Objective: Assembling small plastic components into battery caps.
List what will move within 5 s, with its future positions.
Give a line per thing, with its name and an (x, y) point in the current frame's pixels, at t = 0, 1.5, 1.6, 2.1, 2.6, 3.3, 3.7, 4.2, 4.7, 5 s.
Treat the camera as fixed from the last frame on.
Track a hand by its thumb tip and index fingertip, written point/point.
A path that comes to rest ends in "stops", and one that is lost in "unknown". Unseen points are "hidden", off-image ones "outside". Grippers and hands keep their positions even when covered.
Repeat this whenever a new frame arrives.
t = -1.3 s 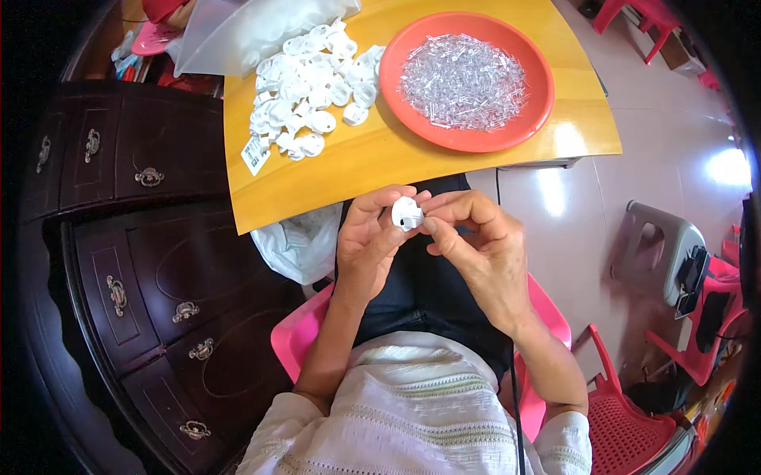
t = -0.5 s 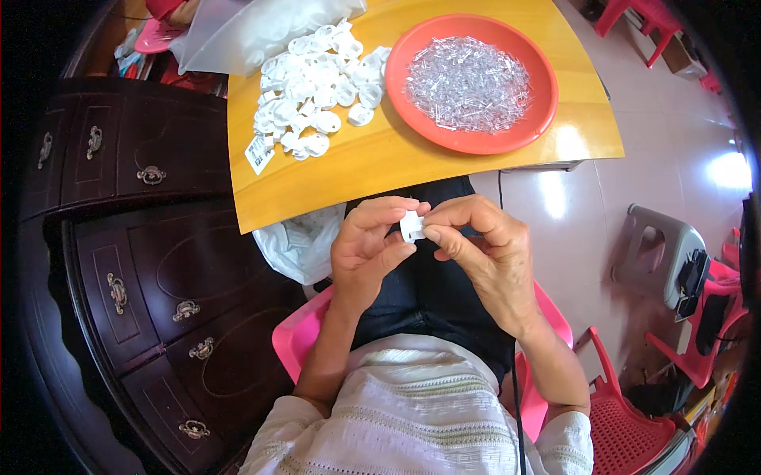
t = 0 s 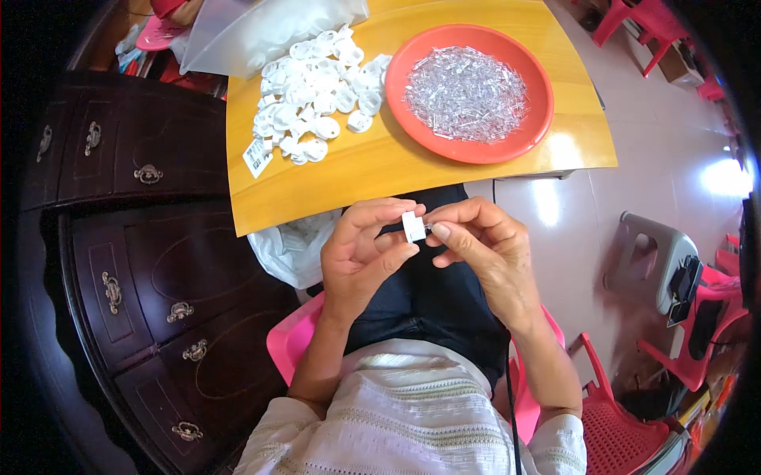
white plastic battery cap: hidden hidden (304, 96) (328, 93) (411, 173) (409, 169) (411, 168) (396, 175) (397, 194) (407, 204)
left hand: (410, 252)/(401, 208) (309, 108)/(303, 82) (312, 108)/(305, 85) (330, 112)/(319, 78) (407, 199)/(400, 152) (410, 189)/(398, 152) (412, 189)/(401, 151) (398, 195)/(387, 156) (398, 209)/(402, 189) (409, 220)/(413, 208)
right hand: (441, 226)/(435, 225) (460, 210)/(453, 201) (459, 208)/(451, 200) (460, 209)/(451, 201) (471, 205)/(464, 193) (473, 71)/(474, 56) (471, 70)/(469, 58) (463, 116)/(465, 95) (432, 207)/(437, 176) (428, 228)/(432, 201)

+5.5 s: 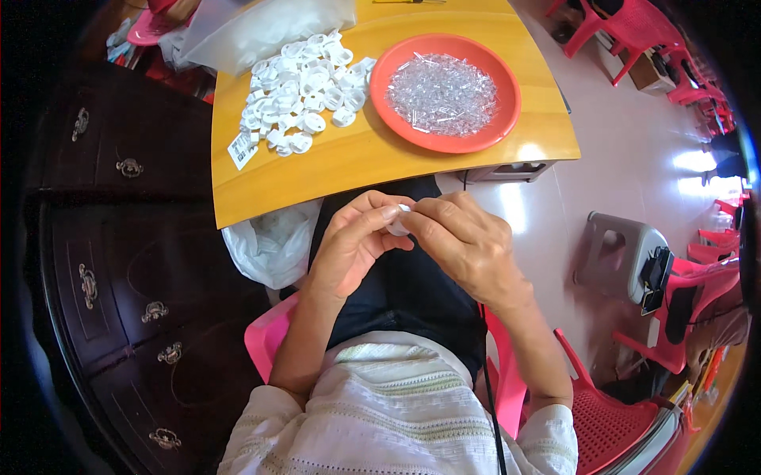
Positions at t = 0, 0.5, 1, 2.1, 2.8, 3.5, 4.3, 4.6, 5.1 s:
left hand: (384, 206)/(399, 204) (375, 215)/(395, 201) (382, 223)/(385, 191) (390, 234)/(393, 198) (402, 241)/(403, 210) (308, 43)/(317, 18) (381, 132)/(388, 114) (410, 122)/(417, 108) (403, 164)/(430, 167)
right hand: (423, 237)/(416, 220) (426, 223)/(432, 208) (420, 217)/(417, 223) (423, 223)/(421, 227) (429, 221)/(427, 225) (450, 180)/(460, 160) (471, 104)/(475, 103) (465, 88)/(462, 95) (441, 133)/(430, 146)

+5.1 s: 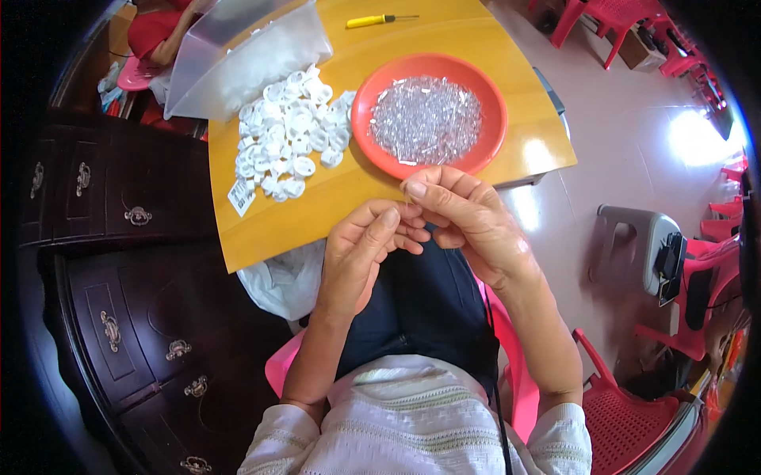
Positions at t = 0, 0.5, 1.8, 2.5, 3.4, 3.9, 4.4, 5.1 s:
white plastic battery cap: (332, 157) (332, 157) (330, 170) (376, 220) (372, 234) stops
small clear plastic pin: (407, 195) (391, 272) (402, 232) (394, 224) (391, 234) (389, 240) stops
left hand: (386, 214)/(415, 211) (390, 277)/(385, 274) (329, 186)/(321, 169) (389, 231)/(368, 206) (372, 251)/(358, 218) (377, 256)/(362, 222) stops
right hand: (417, 181)/(410, 192) (399, 272)/(399, 266) (418, 232)/(421, 232) (407, 224)/(403, 220) (405, 236)/(402, 233) (400, 244)/(400, 241) stops

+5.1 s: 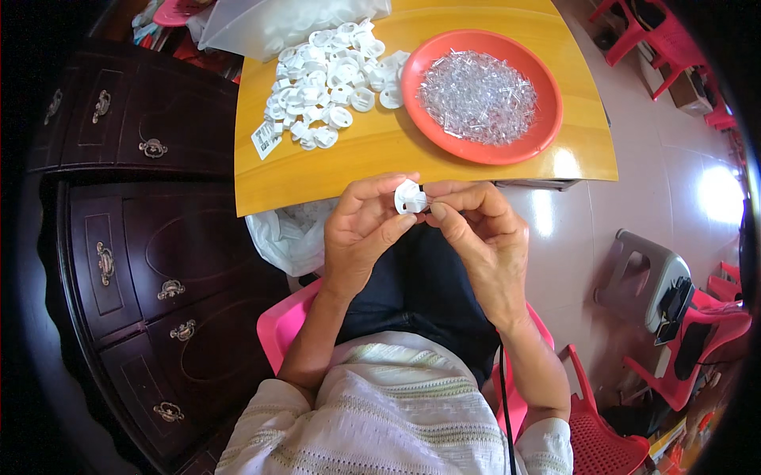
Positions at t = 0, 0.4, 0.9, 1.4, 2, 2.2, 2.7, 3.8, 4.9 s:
white plastic battery cap: (410, 198) (409, 199) (416, 204) (415, 220) outside outside hidden hidden hidden
white plastic battery cap: (363, 99) (363, 99) (363, 99) (363, 99) (363, 99) (363, 99) (362, 105) (438, 174) (427, 214)
small clear plastic pin: hidden hidden hidden hidden hidden hidden hidden (477, 144) (436, 203)
left hand: (406, 218)/(399, 177) (406, 220)/(399, 179) (413, 230)/(409, 186) (417, 243)/(410, 209) (294, 4)/outside outside (365, 121)/(364, 89) (433, 187)/(435, 154) (423, 205)/(428, 198)
right hand: (439, 211)/(439, 207) (438, 210)/(437, 205) (436, 211)/(437, 205) (430, 217)/(431, 222) (493, 172)/(508, 157) (514, 150)/(527, 136) (502, 132)/(509, 131) (505, 143)/(490, 134) (450, 209)/(449, 199)

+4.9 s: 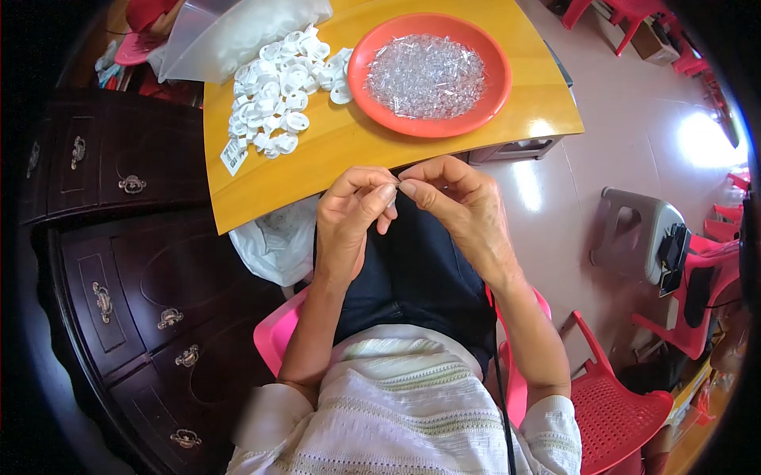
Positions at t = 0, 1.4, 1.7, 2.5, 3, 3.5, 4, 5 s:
white plastic battery cap: (390, 197) (364, 188) (367, 194) (371, 189) (372, 190) (373, 191) (371, 193) (380, 194)
small clear plastic pin: (397, 184) (382, 191) (383, 192) (385, 191) stops
left hand: (385, 188)/(389, 181) (352, 197)/(353, 176) (362, 206)/(356, 179) (378, 207)/(358, 175) (378, 207)/(359, 177) (377, 209)/(362, 179) (376, 210)/(360, 180) (382, 214)/(374, 188)
right hand: (411, 187)/(410, 178) (399, 187)/(395, 191) (397, 191)/(393, 192) stops

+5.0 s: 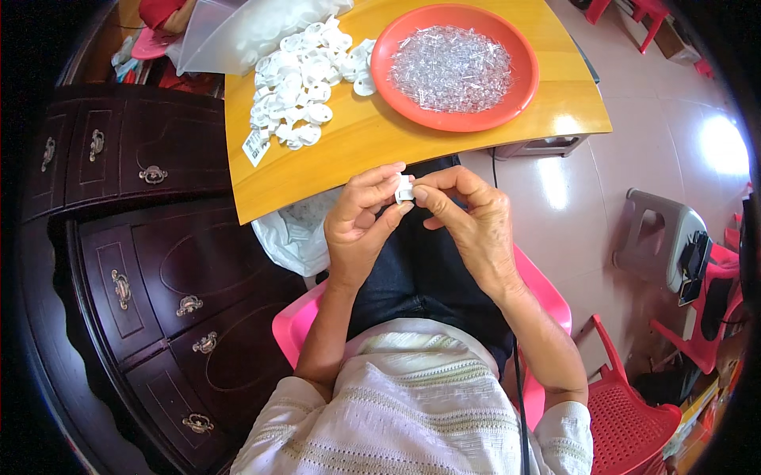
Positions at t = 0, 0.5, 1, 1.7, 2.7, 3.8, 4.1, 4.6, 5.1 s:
white plastic battery cap: hidden hidden hidden hidden (350, 71) (425, 148) (416, 189) (410, 192) (409, 185)
small clear plastic pin: hidden hidden hidden hidden hidden (469, 135) (442, 176) (426, 190) (428, 180)
left hand: (405, 209)/(398, 183) (399, 207)/(379, 165) (399, 212)/(388, 177) (382, 141)/(395, 122) (355, 80)/(347, 63) (426, 154)/(425, 125) (415, 195)/(419, 176) (416, 195)/(418, 186) (410, 196)/(410, 171)
right hand: (421, 191)/(420, 189) (426, 184)/(419, 183) (425, 189)/(422, 188) (438, 175)/(442, 156) (478, 96)/(481, 88) (484, 120)/(468, 111) (457, 177)/(452, 144) (440, 191)/(437, 174) (442, 181)/(435, 180)

